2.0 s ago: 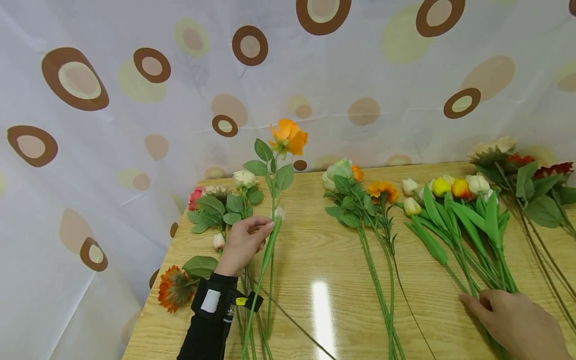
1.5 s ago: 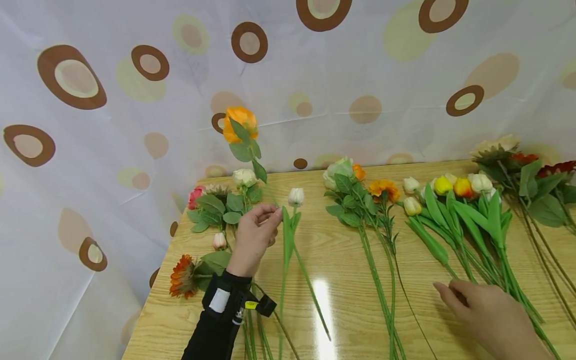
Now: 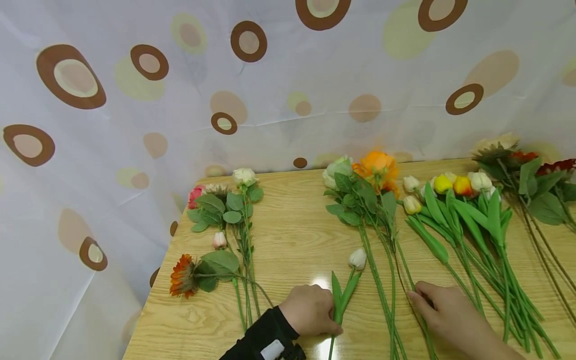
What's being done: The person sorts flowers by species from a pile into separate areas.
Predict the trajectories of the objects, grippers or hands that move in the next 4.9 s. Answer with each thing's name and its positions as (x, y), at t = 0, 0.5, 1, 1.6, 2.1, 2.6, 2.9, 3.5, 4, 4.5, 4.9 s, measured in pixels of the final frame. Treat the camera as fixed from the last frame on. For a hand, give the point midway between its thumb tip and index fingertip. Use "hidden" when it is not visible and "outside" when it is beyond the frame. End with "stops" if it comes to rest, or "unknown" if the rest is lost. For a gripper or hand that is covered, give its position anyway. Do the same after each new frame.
orange rose: (378, 169) (367, 182) stops
white tulip: (358, 259) (356, 248) (347, 185) (349, 177) (442, 152) (455, 165) (463, 173) stops
white rose: (244, 177) (244, 177) (244, 177) (244, 177) (244, 177) (244, 177) (245, 176) (238, 100) (328, 126) (357, 143) (357, 154)
orange sunflower: (184, 276) (184, 276) (184, 276) (184, 276) (184, 276) (184, 276) (184, 276) (184, 276) (184, 276) (184, 276) (211, 258)
left hand: (337, 325) (327, 303) (346, 271) (372, 261) (325, 244) (261, 250) (258, 248) (277, 214) (355, 248) (330, 259) (272, 264)
right hand: (414, 297) (405, 309) (396, 296) (380, 310) (475, 270) unknown

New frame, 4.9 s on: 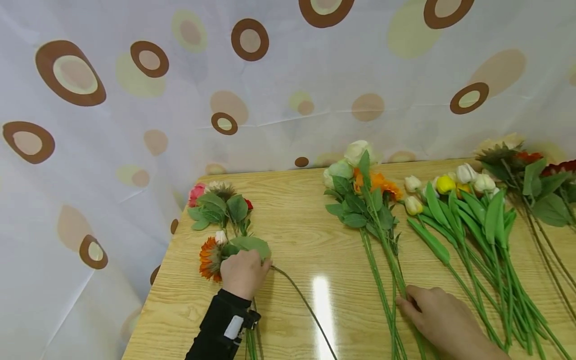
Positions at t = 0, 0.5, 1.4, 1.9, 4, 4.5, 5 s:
white rose: (359, 154) (392, 164) stops
orange sunflower: (212, 259) (211, 254) (217, 205) (282, 202) hidden (558, 155) (558, 155)
cream sunflower: (221, 191) (221, 191) (221, 191) (221, 191) (221, 189) (227, 181) (236, 129)
left hand: (273, 263) (270, 260) (265, 236) (321, 235) (257, 260) (249, 249) (266, 233)
right hand: (407, 305) (407, 307) (407, 303) (363, 321) unknown

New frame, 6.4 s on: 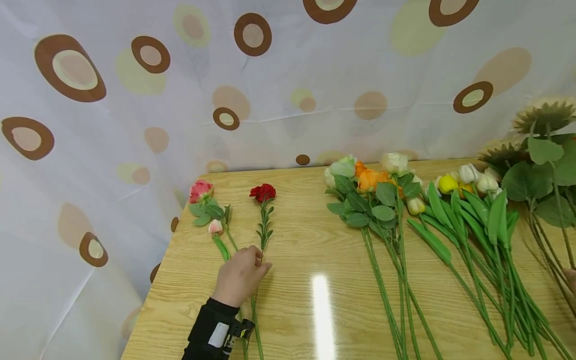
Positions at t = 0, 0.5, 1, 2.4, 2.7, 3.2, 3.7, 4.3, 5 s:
red carnation: (263, 193) (264, 193) (278, 151) (386, 167) stops
pink rose: (201, 191) (201, 191) (201, 191) (201, 191) (201, 191) (235, 174) (285, 122) (358, 118) (361, 154)
left hand: (274, 259) (272, 270) (300, 254) (261, 266) (256, 267) (271, 254) (336, 261) (333, 259) (242, 274)

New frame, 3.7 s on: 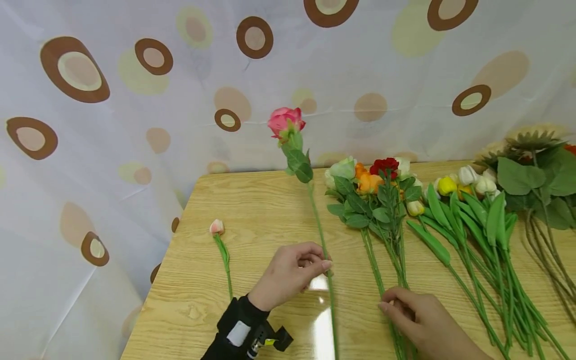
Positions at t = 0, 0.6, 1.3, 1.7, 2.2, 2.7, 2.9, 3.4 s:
pink rose: (286, 123) (358, 120) (361, 156) stops
pale pink tulip: (217, 228) (217, 228) (217, 228) (226, 223) (301, 184) (393, 172) (455, 157) (483, 179)
left hand: (336, 261) (333, 259) (243, 275) (248, 272) (319, 257) (373, 269) (339, 264) (320, 266)
right hand: (382, 300) (398, 305) (403, 310) (402, 309) (384, 301) (412, 298) (470, 279) (486, 281)

